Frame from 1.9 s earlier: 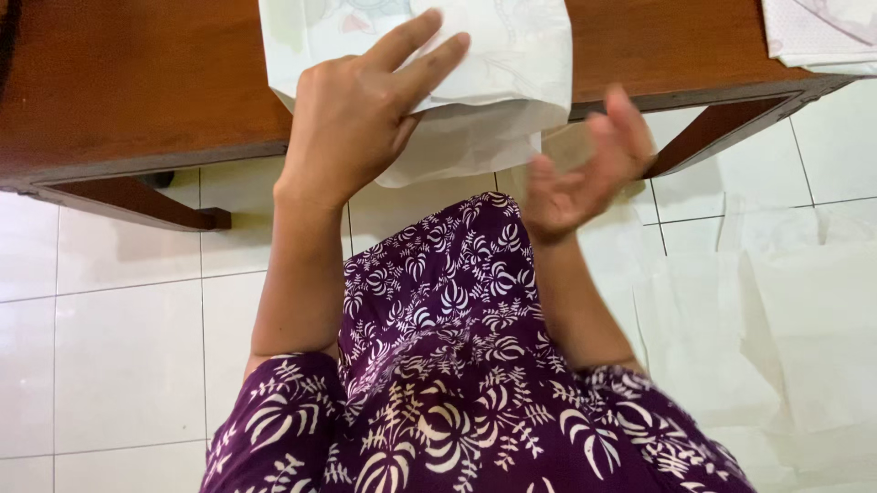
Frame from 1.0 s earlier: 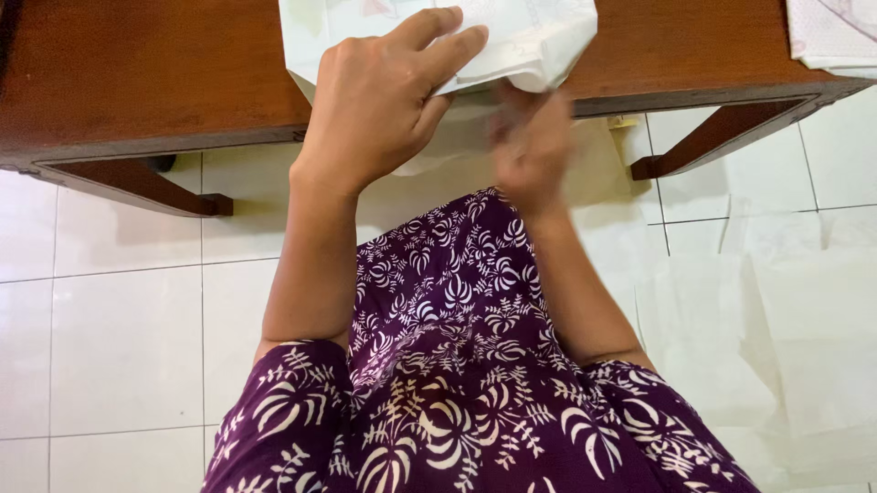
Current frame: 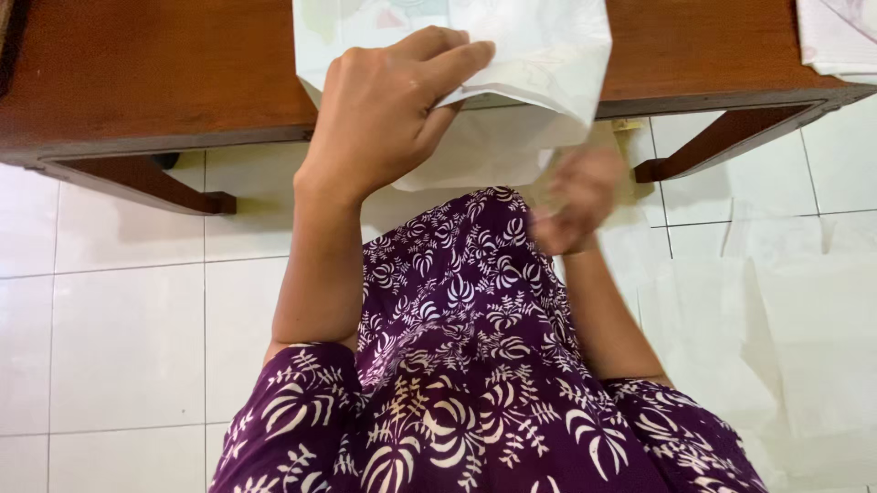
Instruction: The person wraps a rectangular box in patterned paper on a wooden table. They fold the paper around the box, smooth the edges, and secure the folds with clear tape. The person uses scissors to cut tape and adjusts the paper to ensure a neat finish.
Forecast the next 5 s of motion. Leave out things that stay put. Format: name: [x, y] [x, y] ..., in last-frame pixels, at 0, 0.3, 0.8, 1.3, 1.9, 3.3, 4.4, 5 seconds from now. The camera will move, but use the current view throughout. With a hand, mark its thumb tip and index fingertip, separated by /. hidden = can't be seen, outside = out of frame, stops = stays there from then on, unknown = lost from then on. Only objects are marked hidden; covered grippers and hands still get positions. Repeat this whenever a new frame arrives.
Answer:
box wrapped in white patterned paper: [455, 44] [454, 52] [450, 49] [453, 42] [437, 28] [443, 41] [456, 57] [474, 105]
left hand: [453, 90]/[487, 47] [450, 95]/[484, 52] [455, 103]/[486, 60] [451, 106]/[484, 64] [432, 158]/[449, 67] [357, 119]/[389, 105] [368, 140]/[394, 128] [386, 179]/[408, 179]
right hand: [541, 206]/[554, 188] [540, 127]/[553, 149] [538, 167]/[563, 124] [564, 84]/[581, 5] [551, 79]/[535, 29] [518, 97]/[475, 99] [508, 122]/[491, 117] [539, 156]/[527, 159]

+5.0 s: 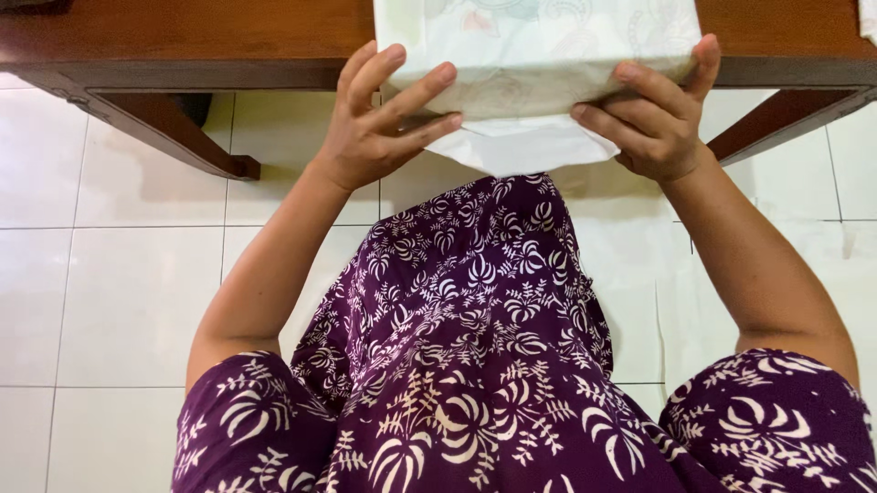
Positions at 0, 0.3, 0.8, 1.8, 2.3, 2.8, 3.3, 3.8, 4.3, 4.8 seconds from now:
box wrapped in white patterned paper: [534, 48] [537, 43] [531, 52] [534, 49] [527, 45] [529, 34] [532, 22] [517, 7] outside outside
left hand: [439, 120]/[466, 115] [439, 145]/[456, 130] [433, 141]/[448, 140] [438, 144]/[454, 136] [440, 135]/[455, 126] [442, 125]/[440, 121] [443, 128]/[441, 127] [449, 103]/[437, 100] [443, 63]/[435, 69] [457, 44]/[441, 39]
right hand: [590, 111]/[577, 113] [586, 120]/[581, 110] [539, 234]/[539, 220] [592, 142]/[610, 135] [579, 134]/[579, 130] [602, 110]/[639, 113] [605, 97]/[638, 104] [586, 87]/[619, 97] [583, 71]/[616, 78] [576, 34]/[601, 56]

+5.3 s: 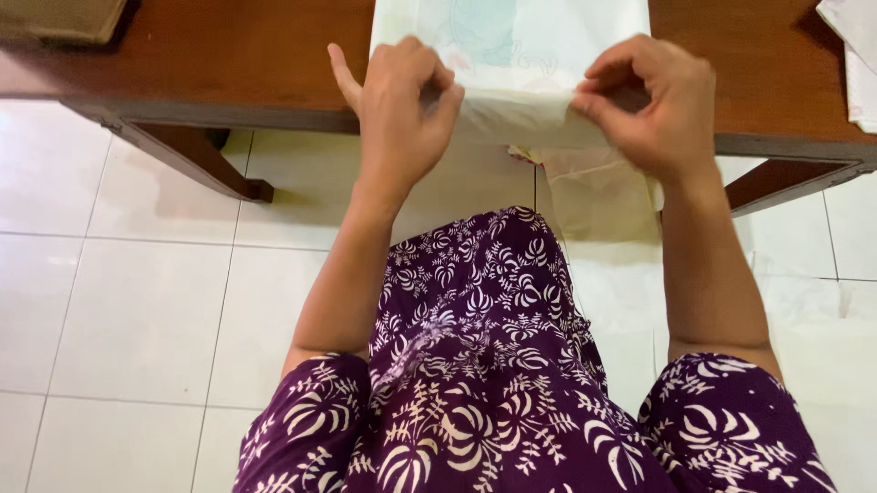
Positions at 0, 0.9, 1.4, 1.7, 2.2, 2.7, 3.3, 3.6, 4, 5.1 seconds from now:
box wrapped in white patterned paper: [510, 55] [505, 34] outside outside outside outside outside outside outside outside
left hand: [459, 85]/[444, 91] [367, 63]/[293, 21] [393, 105]/[331, 90] [424, 127]/[422, 108] [378, 55]/[378, 60] [328, 72]/[311, 8] [343, 13]/outside [351, 0]/outside outside outside
right hand: [581, 92]/[597, 86] [554, 91]/[555, 88] [521, 101]/[522, 91] [517, 92]/[520, 87] [466, 71]/[468, 72] outside outside outside outside outside

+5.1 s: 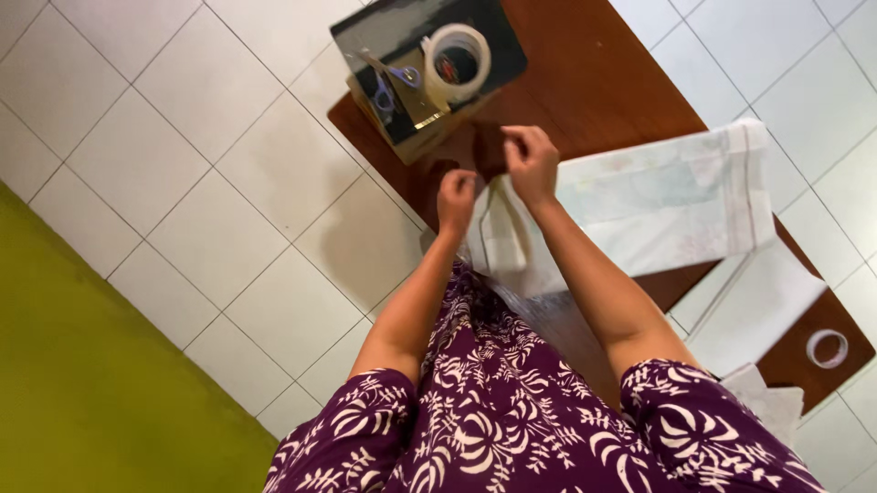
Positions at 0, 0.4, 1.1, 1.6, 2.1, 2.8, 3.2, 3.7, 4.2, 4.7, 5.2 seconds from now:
small purple-handled scissors: [385, 77] [385, 78] [496, 22] [491, 42] [473, 31] [446, 31] [502, 70] [489, 139] [460, 115] [476, 116] [487, 119]
strip of clear tape: hidden hidden hidden hidden [478, 121] [457, 133] stops
left hand: [471, 179]/[473, 174] [471, 142]/[484, 134] [473, 122]/[488, 118] [479, 114]/[486, 115] [482, 122]/[480, 124] [455, 160]/[451, 161] [444, 149]/[449, 159] [464, 144]/[462, 149] stops
right hand: [509, 139]/[504, 130] [392, 93]/[394, 79] [489, 30]/[500, 11] [478, 62]/[493, 34] [480, 52]/[476, 25] [463, 45]/[450, 23] [506, 84]/[505, 67] [486, 137]/[502, 147] [445, 122]/[477, 127] [468, 125]/[491, 125] [477, 122]/[511, 140]

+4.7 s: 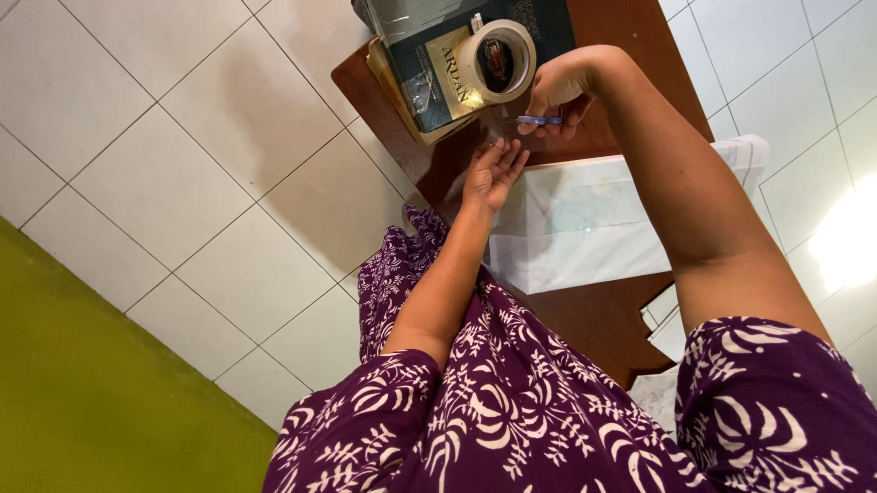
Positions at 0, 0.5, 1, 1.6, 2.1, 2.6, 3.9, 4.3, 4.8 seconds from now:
box wrapped in white patterned paper: [623, 219] [623, 219] [623, 219] [623, 219] [623, 219] [623, 219] [585, 210] [545, 228] [552, 228]
small purple-handled scissors: [529, 120] [542, 127] [523, 132] [531, 129] [530, 66] hidden hidden hidden hidden
strip of clear tape: [493, 127] [495, 127] [494, 128] [496, 131] [483, 148] [489, 139] hidden hidden hidden
left hand: [502, 143]/[493, 145] [498, 144]/[490, 146] [501, 143]/[493, 143] [500, 147]/[491, 148] [481, 171]/[471, 170] [484, 169]/[473, 165] [509, 182]/[543, 194] [477, 230]/[504, 220] [478, 259]/[496, 255]
right hand: [520, 129]/[542, 131] [535, 131]/[561, 150] [509, 139]/[538, 150] [529, 139]/[536, 140] [538, 89]/[537, 58] unknown

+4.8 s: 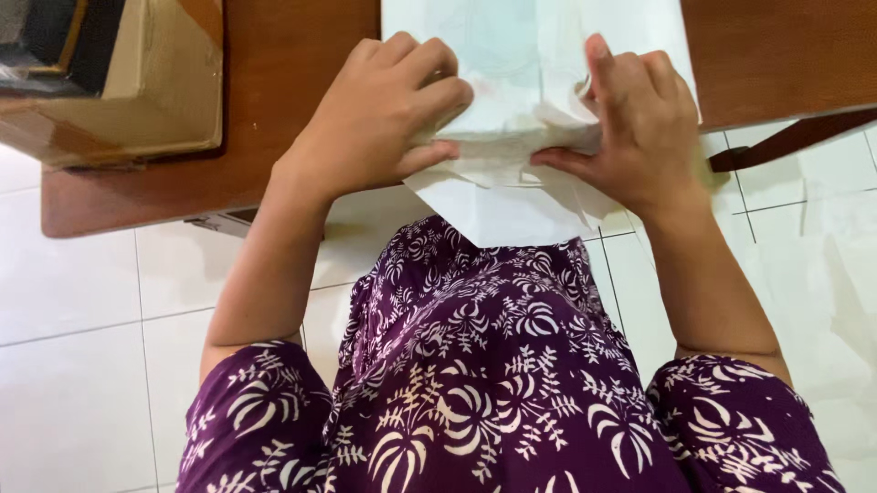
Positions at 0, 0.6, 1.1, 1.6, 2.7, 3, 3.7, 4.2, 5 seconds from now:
box wrapped in white patterned paper: [534, 75] [533, 70] [517, 82] [516, 76] [537, 78] [540, 79] [530, 84] stops
left hand: [453, 157]/[455, 104] [522, 140]/[555, 119] [527, 171]/[570, 151] [460, 193]/[494, 166] [462, 188]/[483, 171] [463, 187]/[483, 171] [451, 190]/[475, 175] [449, 187]/[475, 174] [460, 183]/[472, 170]
right hand: [536, 169]/[603, 39] [546, 172]/[607, 90] [599, 175]/[607, 172] [597, 161]/[588, 160] [599, 184]/[602, 167] [620, 168]/[624, 194] [622, 192]/[660, 184] [603, 204]/[604, 183] [605, 158]/[609, 150]

